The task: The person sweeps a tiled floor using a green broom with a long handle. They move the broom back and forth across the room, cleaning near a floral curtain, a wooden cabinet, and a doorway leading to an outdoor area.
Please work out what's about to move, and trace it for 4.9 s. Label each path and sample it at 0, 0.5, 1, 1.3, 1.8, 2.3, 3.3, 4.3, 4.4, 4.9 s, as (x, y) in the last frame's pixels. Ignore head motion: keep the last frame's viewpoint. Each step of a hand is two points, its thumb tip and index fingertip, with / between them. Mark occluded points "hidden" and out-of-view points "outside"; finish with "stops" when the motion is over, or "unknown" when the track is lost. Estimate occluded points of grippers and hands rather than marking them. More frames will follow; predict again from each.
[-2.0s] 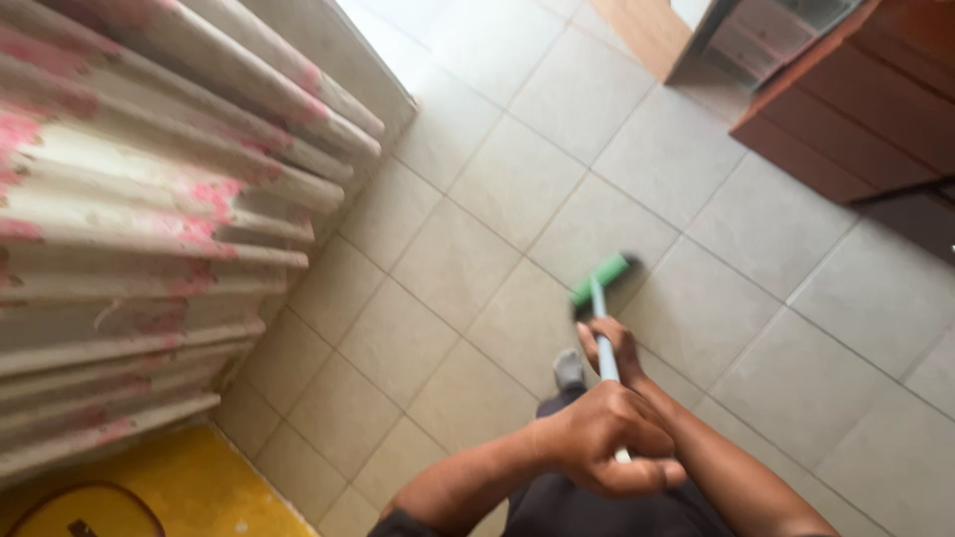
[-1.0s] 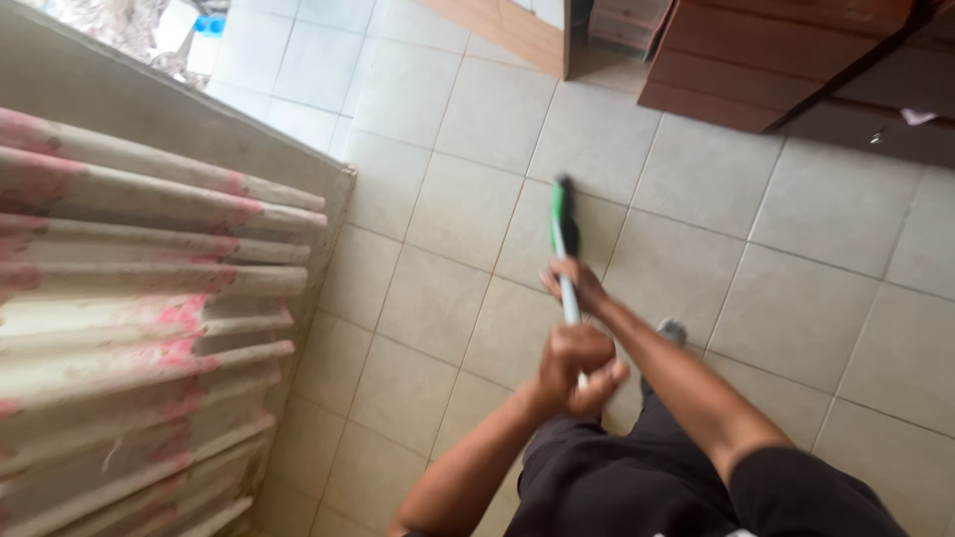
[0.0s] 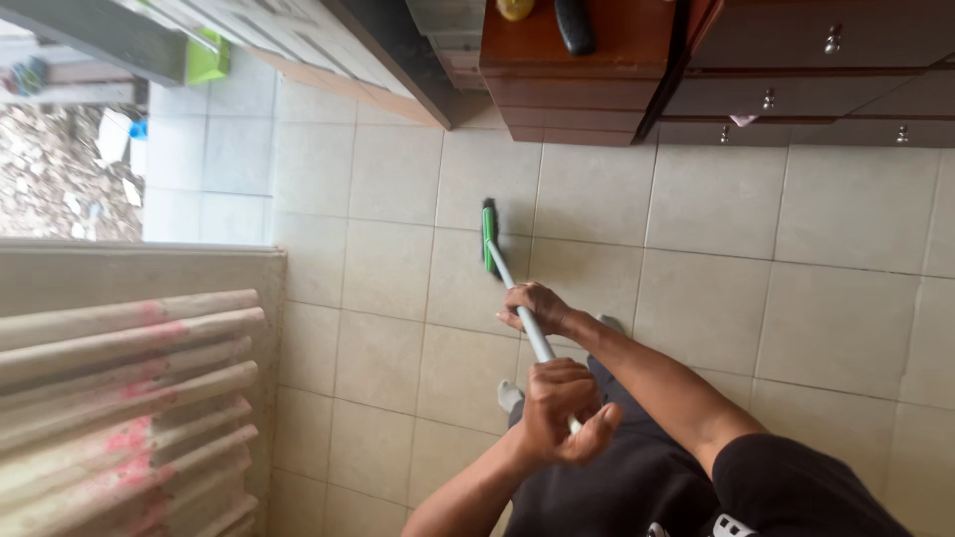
green broom with long handle: (513, 292) (678, 255) (516, 262) (591, 257) (360, 244) (421, 250) (274, 244) (348, 290) (418, 313) (501, 345)
left hand: (610, 419)/(576, 429) (642, 271)/(637, 290) (536, 342)/(526, 356) (525, 253)/(532, 271) (314, 314)/(327, 328) (316, 260)/(337, 282) (223, 314)/(236, 320) (299, 374)/(310, 386) (335, 378)/(352, 393) (499, 421)/(501, 428)
right hand: (503, 317)/(522, 318) (665, 255)/(677, 256) (502, 279)/(521, 277) (590, 268)/(605, 269) (383, 262)/(397, 259) (450, 251)/(464, 252) (313, 255)/(325, 247) (376, 287)/(395, 283) (444, 309)/(461, 306) (503, 331)/(517, 331)

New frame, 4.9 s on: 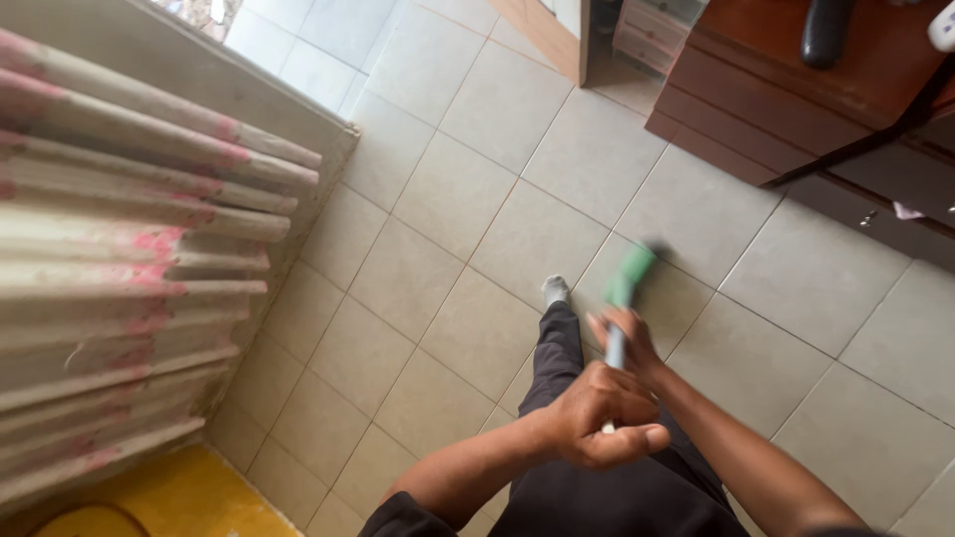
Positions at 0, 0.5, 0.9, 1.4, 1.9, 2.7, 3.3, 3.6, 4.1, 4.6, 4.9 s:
green broom with long handle: (616, 340) (647, 388) (540, 341) (544, 368) (467, 318) (589, 449) (591, 483) (490, 466) (369, 401) (374, 398) (342, 343)
left hand: (650, 422)/(629, 428) (621, 418)/(592, 437) (534, 428)/(509, 434) (468, 409)/(470, 416) (469, 433)/(455, 433) outside (495, 528)/(489, 534) (430, 536)/outside (245, 528)/(248, 513) (282, 498)/(283, 499) (293, 498)/(287, 488)
right hand: (595, 325)/(608, 332) (626, 383)/(639, 382) (537, 322)/(553, 334) (553, 360)/(570, 369) (473, 305)/(484, 315) (556, 436)/(566, 444) (553, 459)/(567, 465) (502, 439)/(515, 446) (405, 373)/(422, 381) (406, 376)/(419, 389) (368, 316)/(379, 326)

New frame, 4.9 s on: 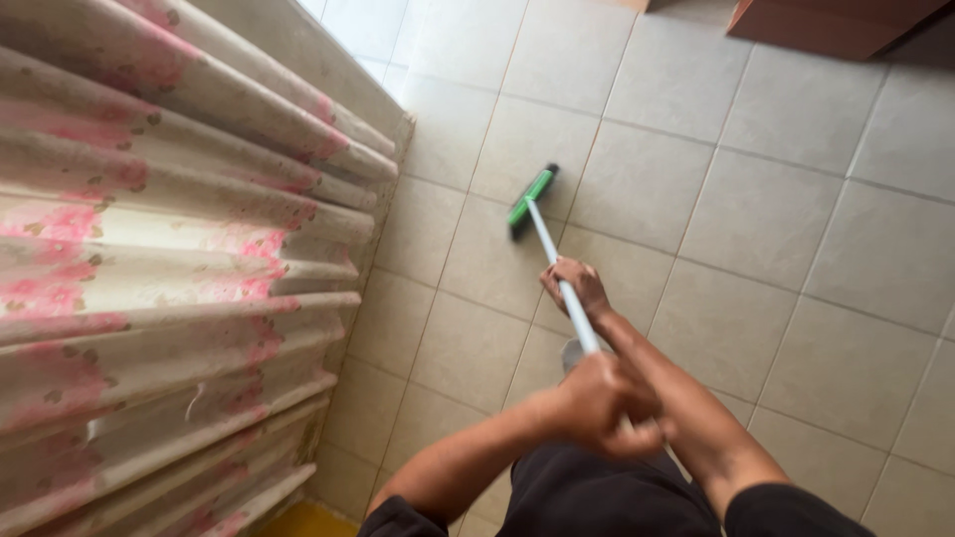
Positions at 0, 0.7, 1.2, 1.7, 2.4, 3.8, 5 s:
green broom with long handle: (567, 291) (596, 294) (745, 331) (768, 248) (858, 220) outside outside
left hand: (664, 431)/(628, 431) (678, 422)/(641, 421) (764, 374)/(730, 389) outside/(909, 359) outside/(930, 260) outside outside
right hand: (542, 276)/(554, 285) (568, 277)/(582, 286) (701, 319)/(720, 332) (690, 252)/(700, 259) (779, 231)/(791, 237) (900, 155)/(916, 162) (893, 154)/(908, 158)

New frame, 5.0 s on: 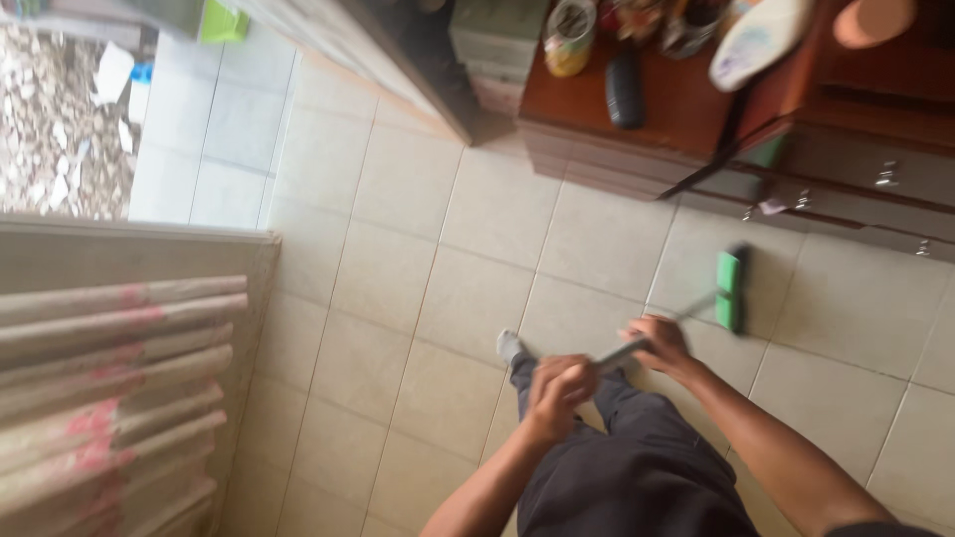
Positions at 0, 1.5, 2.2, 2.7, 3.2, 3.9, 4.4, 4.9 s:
green broom with long handle: (630, 348) (414, 309) (366, 320) (495, 349) (353, 332) (531, 425) (571, 467) (373, 395)
left hand: (576, 372)/(572, 393) (356, 406)/(373, 418) (356, 433)/(353, 441) (413, 370)/(418, 398) (370, 452)/(367, 462) outside outside outside
right hand: (619, 337)/(633, 340) (440, 308)/(447, 300) (390, 315)/(401, 308) (510, 339)/(525, 342) (375, 314)/(390, 313) (528, 386)/(547, 393) (566, 445)/(585, 438) (392, 368)/(410, 372)

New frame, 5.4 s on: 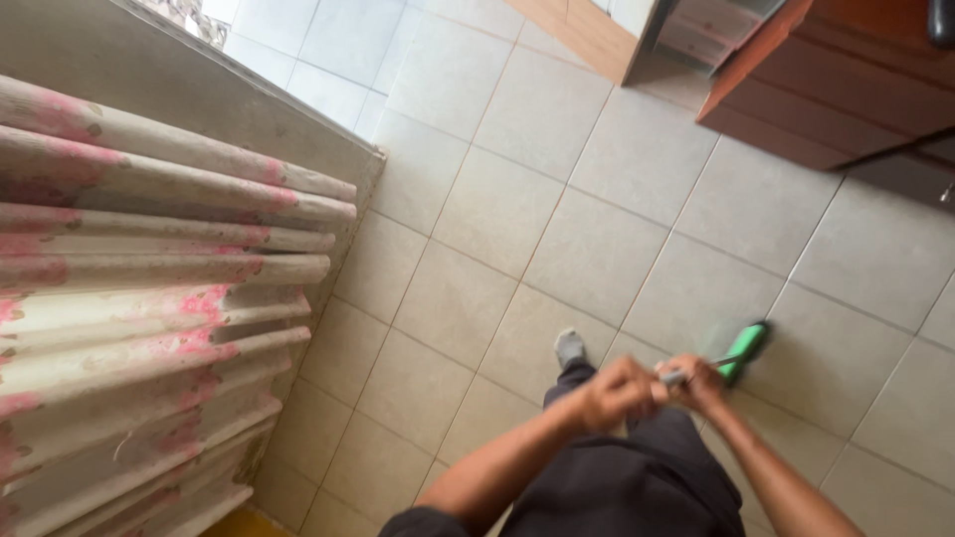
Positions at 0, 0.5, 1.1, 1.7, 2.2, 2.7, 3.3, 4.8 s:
green broom with long handle: (677, 377) (536, 277) (566, 287) (664, 256) (606, 142) (691, 207) (521, 72) (554, 32)
left hand: (662, 395)/(638, 417) (609, 419)/(561, 414) (651, 389)/(617, 395) (662, 262)/(630, 292) (745, 181)/(707, 210) (676, 144)/(672, 166) (522, 46)/(490, 74) outside/(624, 21)
right hand: (646, 369)/(657, 369) (518, 272)/(536, 276) (547, 276)/(557, 284) (629, 266)/(653, 272) (567, 166)/(585, 171) (658, 237)/(675, 239) (510, 119)/(531, 124) (539, 82)/(553, 84)

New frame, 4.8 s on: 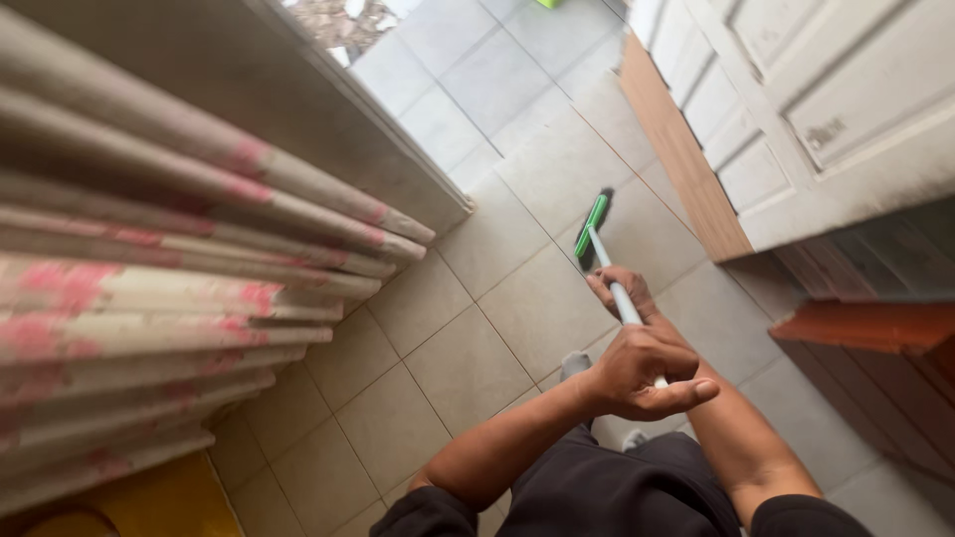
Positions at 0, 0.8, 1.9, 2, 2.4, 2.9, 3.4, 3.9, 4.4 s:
green broom with long handle: (616, 291) (524, 462) (479, 530) (466, 497) (459, 460) (463, 512) (456, 481) (433, 467) outside
left hand: (708, 403)/(663, 394) (527, 441)/(532, 472) (498, 500)/(507, 517) (488, 461)/(495, 478) (481, 421)/(481, 442) (484, 492)/(486, 507) (468, 451)/(467, 475) (462, 435)/(460, 444) (407, 502)/(411, 516)
right hand: (590, 282)/(601, 290) (608, 472)/(532, 382) outside/(459, 533) outside/(455, 522) (444, 520)/(458, 511) (436, 532)/(454, 530) (443, 523)/(457, 513) (408, 522)/(422, 522) outside

